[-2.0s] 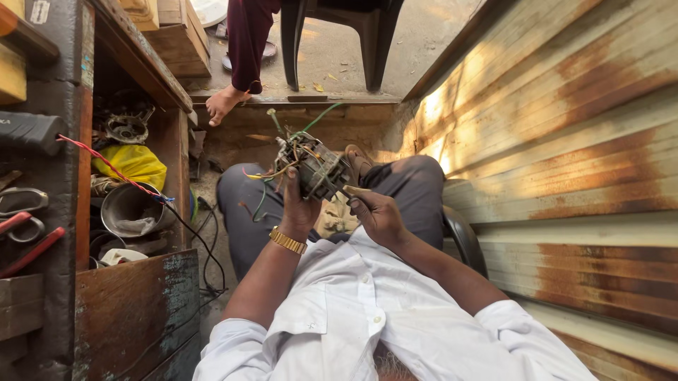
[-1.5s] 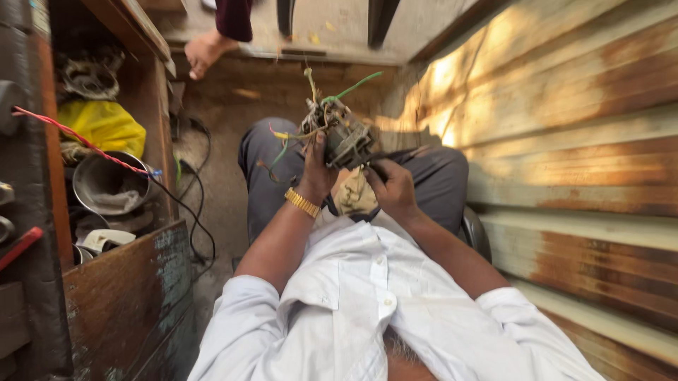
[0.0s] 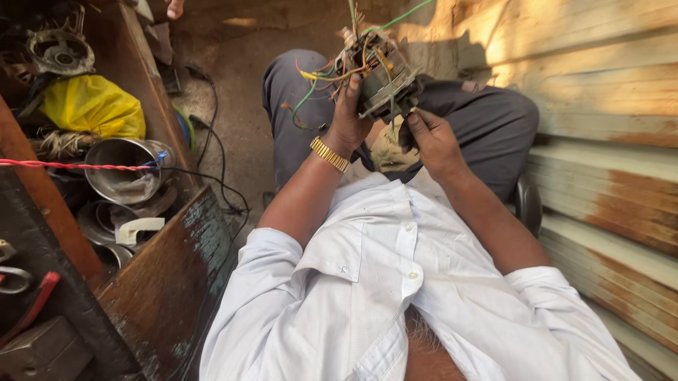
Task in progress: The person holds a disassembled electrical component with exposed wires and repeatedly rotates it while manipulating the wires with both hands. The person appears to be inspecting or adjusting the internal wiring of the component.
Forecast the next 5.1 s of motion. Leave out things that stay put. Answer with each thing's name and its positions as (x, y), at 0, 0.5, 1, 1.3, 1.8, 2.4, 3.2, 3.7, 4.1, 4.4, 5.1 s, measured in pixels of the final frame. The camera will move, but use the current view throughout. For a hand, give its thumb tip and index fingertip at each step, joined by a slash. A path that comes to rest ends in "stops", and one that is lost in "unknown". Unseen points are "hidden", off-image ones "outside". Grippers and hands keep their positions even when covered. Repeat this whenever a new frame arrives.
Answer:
small electric motor with loose wires: (379, 76) (381, 75) (390, 81) (393, 79) (394, 80) (396, 77) (402, 76) stops
left hand: (353, 68)/(379, 53) (358, 75)/(375, 61) (376, 83)/(399, 74) (380, 83)/(400, 72) (380, 83)/(402, 71) (385, 85)/(405, 75) (391, 72)/(408, 64) (393, 73)/(412, 63) (394, 74)/(410, 60) (395, 75)/(411, 65) (391, 78)/(407, 60)
right hand: (410, 117)/(398, 125) (417, 116)/(396, 121) (405, 125)/(411, 119) (412, 126)/(408, 124) (419, 122)/(406, 123) (414, 124)/(409, 118) (422, 115)/(407, 115) (422, 112)/(406, 113) (416, 116)/(406, 114) stops

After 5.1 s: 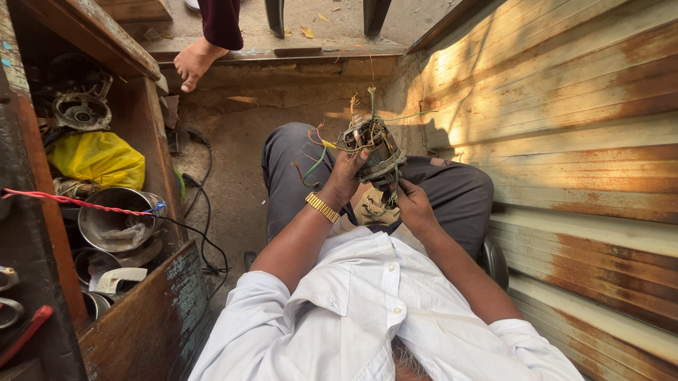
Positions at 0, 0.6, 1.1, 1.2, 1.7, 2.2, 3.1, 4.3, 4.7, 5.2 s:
small electric motor with loose wires: (374, 149) (376, 154) (375, 152) (374, 153) (367, 146) (372, 174) (343, 172) (328, 166) (329, 166) (333, 165)
beige patterned rag: (373, 205) (374, 208) (373, 206) (373, 207) (371, 207) (376, 230) (367, 219) (355, 203) (350, 209) (350, 209)
left hand: (365, 149)/(378, 137) (370, 154)/(380, 142) (370, 157)/(377, 137) (370, 157)/(375, 136) (350, 160)/(358, 136) (347, 205)/(367, 156) (318, 165)/(339, 147) (318, 156)/(321, 143) (326, 163)/(323, 148) (335, 165)/(331, 152)
right hand: (390, 180)/(378, 182) (385, 189)/(385, 185) (387, 189)/(379, 185) (384, 191)/(383, 184) (392, 190)/(384, 187) (408, 216)/(393, 214) (372, 207)/(377, 197) (352, 187)/(358, 182) stops

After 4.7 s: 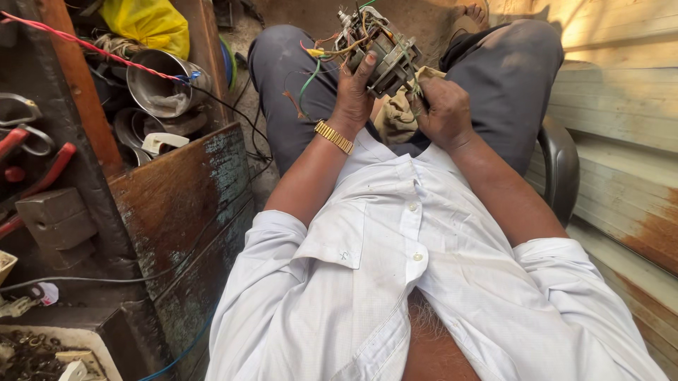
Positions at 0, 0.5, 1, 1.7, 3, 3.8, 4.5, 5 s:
small electric motor with loose wires: (379, 51) (386, 50) (388, 53) (387, 54) (394, 49) (391, 34) stops
beige patterned rag: (396, 114) (395, 114) (398, 117) (400, 114) (403, 115) (408, 101) (396, 101) (393, 107)
left hand: (375, 44)/(377, 24) (386, 49)/(388, 33) (390, 43)/(396, 28) (387, 45)/(394, 29) (389, 44)/(397, 31) (400, 21)/(403, 1) (397, 16)/outside (400, 21)/outside
right hand: (406, 91)/(413, 86) (405, 83)/(409, 83) (404, 87)/(410, 81) (408, 81)/(413, 83) (409, 84)/(414, 74) (419, 66)/(420, 62) (402, 62)/(404, 63) (393, 67)/(394, 68)

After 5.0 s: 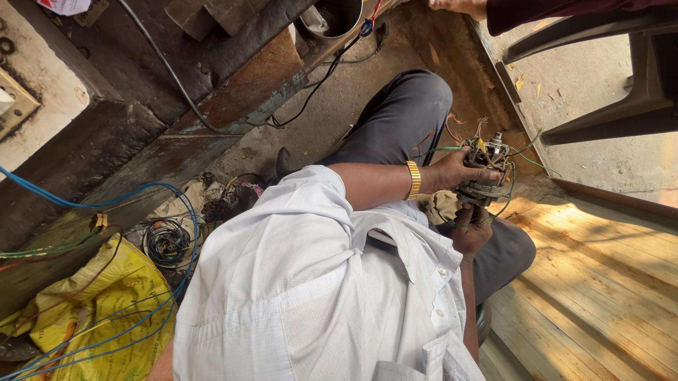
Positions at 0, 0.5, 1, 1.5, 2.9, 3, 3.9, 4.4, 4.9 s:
beige patterned rag: (442, 206) (441, 206) (441, 208) (441, 209) (448, 219) stops
left hand: (504, 173)/(496, 156) (503, 177)/(496, 154) (501, 178)/(492, 158) (501, 177)/(497, 159) (485, 180)/(478, 173) stops
right hand: (472, 189)/(467, 188) (471, 191)/(467, 192) (468, 194)/(466, 194) (467, 194)/(464, 195) (464, 209)/(475, 201) (466, 209)/(472, 202) (466, 207)/(474, 199) (462, 207)/(471, 199) (460, 207)/(473, 199)

